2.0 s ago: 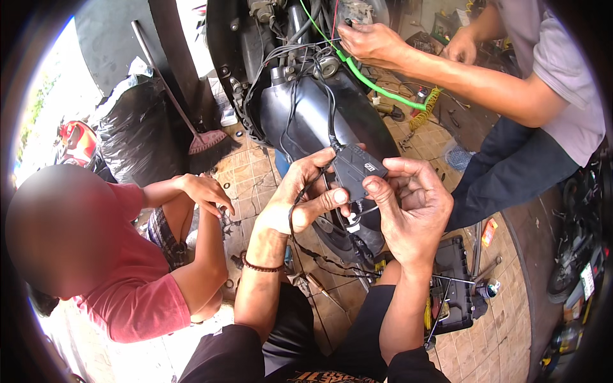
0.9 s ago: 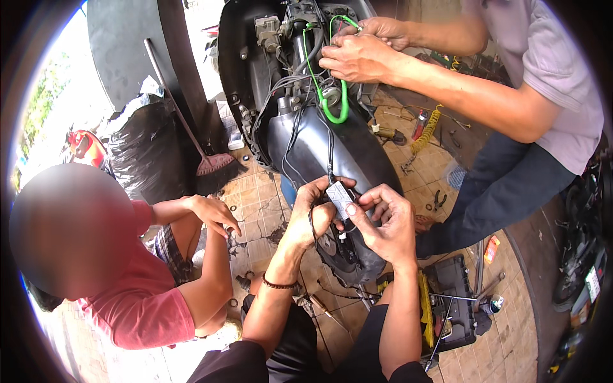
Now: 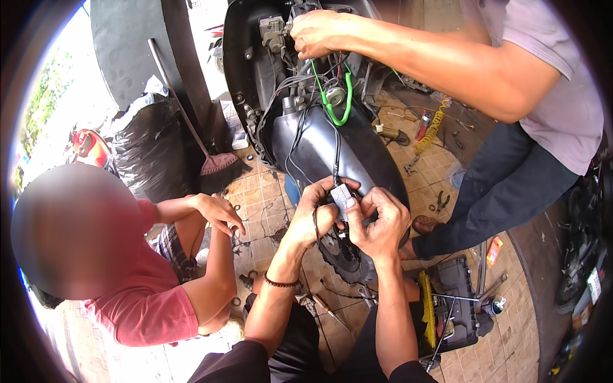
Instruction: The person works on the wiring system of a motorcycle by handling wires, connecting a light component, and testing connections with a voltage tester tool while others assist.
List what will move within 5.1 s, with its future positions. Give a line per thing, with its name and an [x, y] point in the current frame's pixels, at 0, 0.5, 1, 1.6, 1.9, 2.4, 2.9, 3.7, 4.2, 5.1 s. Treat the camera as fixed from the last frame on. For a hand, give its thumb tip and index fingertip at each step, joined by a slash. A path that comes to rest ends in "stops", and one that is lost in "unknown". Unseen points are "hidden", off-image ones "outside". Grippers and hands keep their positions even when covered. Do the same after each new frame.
left hand: [340, 208]/[355, 186] [339, 208]/[355, 185] [329, 217]/[353, 195] [328, 217]/[353, 195] [330, 214]/[356, 193] stops
right hand: [349, 200]/[366, 213] [354, 198]/[367, 209] [340, 225]/[347, 190] [343, 222]/[348, 191] [340, 222]/[350, 190] [343, 220]/[349, 191] [337, 223]/[350, 194] [342, 220]/[349, 192] stops

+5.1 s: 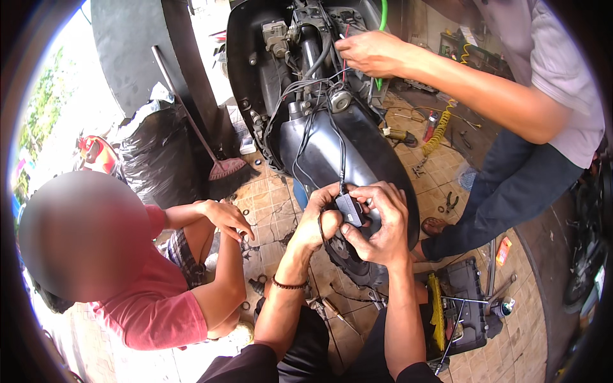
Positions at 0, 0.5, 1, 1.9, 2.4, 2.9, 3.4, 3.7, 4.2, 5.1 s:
black LED driver module with wires: [351, 210] [354, 208] [362, 205] [338, 215] [323, 217] [348, 203] [305, 194] [296, 177] [269, 175] [272, 181]
long strip of black electrical tape: [324, 239] hidden hidden [322, 234] [362, 205] [435, 213] [448, 229] [444, 227] [423, 229] [414, 281]
left hand: [341, 219]/[363, 198] [339, 221]/[362, 195] [354, 219]/[364, 180] [344, 193]/[324, 171] [328, 190]/[325, 174] [351, 216]/[350, 205] [312, 205]/[306, 189] [309, 181]/[294, 175] [280, 179]/[262, 172] [289, 173]/[276, 168]
right hand: [350, 223]/[357, 196] [365, 212]/[372, 190] [370, 213]/[373, 190] [365, 218]/[359, 200] [366, 210]/[373, 201] [455, 216]/[475, 195] [552, 239]/[537, 251] [558, 263]/[547, 273] [560, 263]/[557, 283] [529, 283]/[550, 270]

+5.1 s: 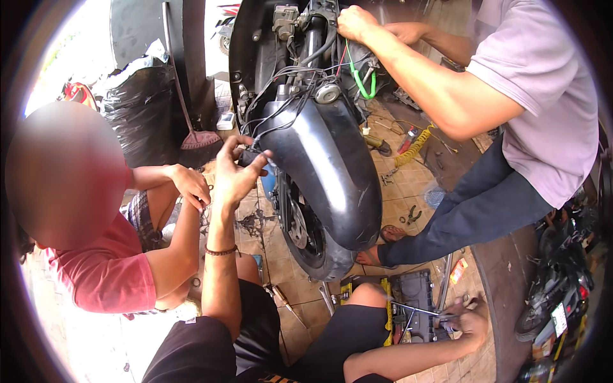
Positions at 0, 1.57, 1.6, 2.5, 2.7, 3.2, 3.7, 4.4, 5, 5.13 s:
black LED driver module with wires: [248, 157] [339, 199] [338, 198] [329, 203] [326, 199] [309, 200] [302, 191] [297, 189] [255, 167] [243, 155]
long strip of black electrical tape: [369, 282] hidden hidden hidden hidden [324, 195] [340, 185] [414, 216] [394, 218] [394, 229]
left hand: [266, 152]/[255, 145] [310, 155]/[320, 169] [308, 154]/[319, 169] [320, 164]/[335, 173] [332, 179]/[342, 183] [313, 202]/[334, 161] [308, 193]/[331, 175] [299, 191]/[324, 159] [254, 158]/[270, 127] [239, 146]/[251, 123]
right hand: [484, 302]/[507, 294] [341, 198]/[343, 177] [342, 198]/[345, 175] [333, 205]/[339, 178] [335, 205]/[341, 180] [329, 200]/[331, 186] [374, 205]/[369, 166] [511, 265]/[523, 239] [523, 295]/[520, 287] [517, 320]/[524, 312]

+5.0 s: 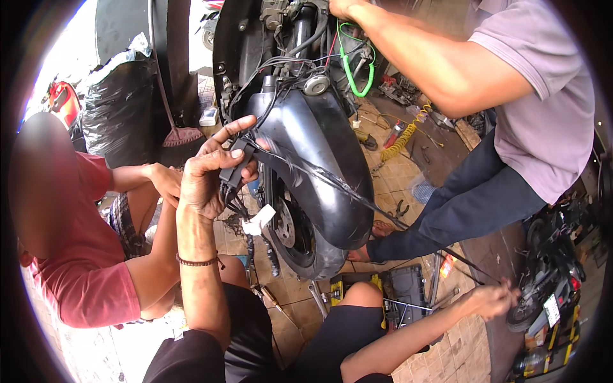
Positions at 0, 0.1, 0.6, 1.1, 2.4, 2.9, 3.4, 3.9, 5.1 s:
black LED driver module with wires: [237, 163] [224, 150] [236, 153] [310, 190] [313, 182] [293, 179] [297, 173] [317, 176] [329, 190]
long strip of black electrical tape: [383, 214] [384, 225] [356, 259] [362, 269] [367, 325] [254, 236] [381, 214] [386, 168] [372, 240]
left hand: [235, 153]/[253, 119] [220, 140]/[233, 115] [248, 148]/[233, 114] [330, 204]/[326, 138] [336, 194]/[305, 179] [323, 168]/[308, 173] [298, 158]/[283, 161] [326, 184]/[328, 170] [314, 169]/[332, 199]
right hand: [518, 289]/[513, 281] [514, 314]/[519, 306] [453, 277]/[460, 273] [330, 193]/[335, 179] [331, 233]/[333, 216] [250, 284]/[246, 264] [407, 252]/[410, 237] [401, 179]/[400, 175] [350, 158]/[346, 172]

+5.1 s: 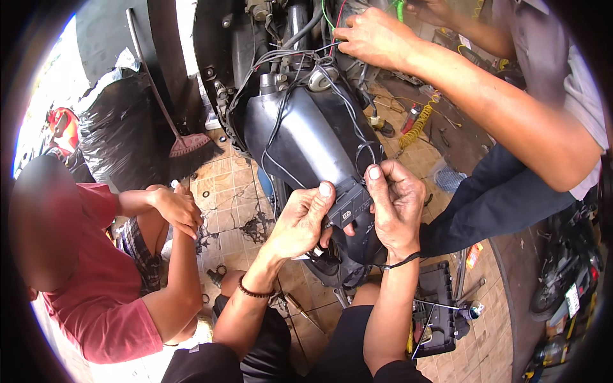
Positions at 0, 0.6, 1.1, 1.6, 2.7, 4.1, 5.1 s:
black LED driver module with wires: [350, 205] [342, 202] [339, 199] [337, 199] [337, 200] [340, 208] [208, 163]
long strip of black electrical tape: [400, 261] [392, 263] [394, 266] [395, 265] [390, 265] [401, 277] [361, 230]
left hand: [330, 184]/[354, 211] [331, 180]/[352, 210] [324, 177]/[351, 204] [327, 179]/[349, 202] [325, 177]/[350, 202] [331, 189]/[354, 203] [191, 153]/[230, 156]
right hand: [372, 167]/[368, 182] [371, 169]/[368, 184] [376, 177]/[385, 160] [363, 184]/[381, 159] [363, 185]/[374, 167] [362, 194]/[367, 180] [496, 236]/[492, 250]

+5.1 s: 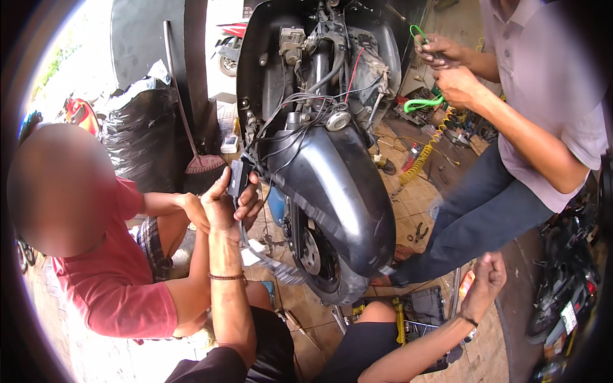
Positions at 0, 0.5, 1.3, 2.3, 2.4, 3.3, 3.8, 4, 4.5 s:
black LED driver module with wires: [239, 179] [322, 209] [329, 214] [325, 224] [324, 224] [321, 220] [326, 225] [334, 222] [334, 214]
long strip of black electrical tape: [359, 247] [393, 322] [377, 317] [373, 314] [372, 315] [363, 292] [381, 316] [401, 239] [424, 231]
left hand: [225, 169]/[258, 176] [322, 207]/[312, 187] [342, 226]/[321, 206] [330, 233]/[288, 159] [332, 235]/[294, 159] [329, 231]/[315, 173] [331, 235]/[306, 171] [340, 230]/[325, 167] [332, 221]/[344, 185]
right hand: [476, 250]/[474, 263] [343, 257]/[362, 220] [337, 238]/[345, 229] [336, 225]/[345, 188] [334, 228]/[346, 187] [330, 202]/[349, 169] [359, 240]/[366, 215] [401, 237]/[420, 230] [486, 273]/[496, 268]

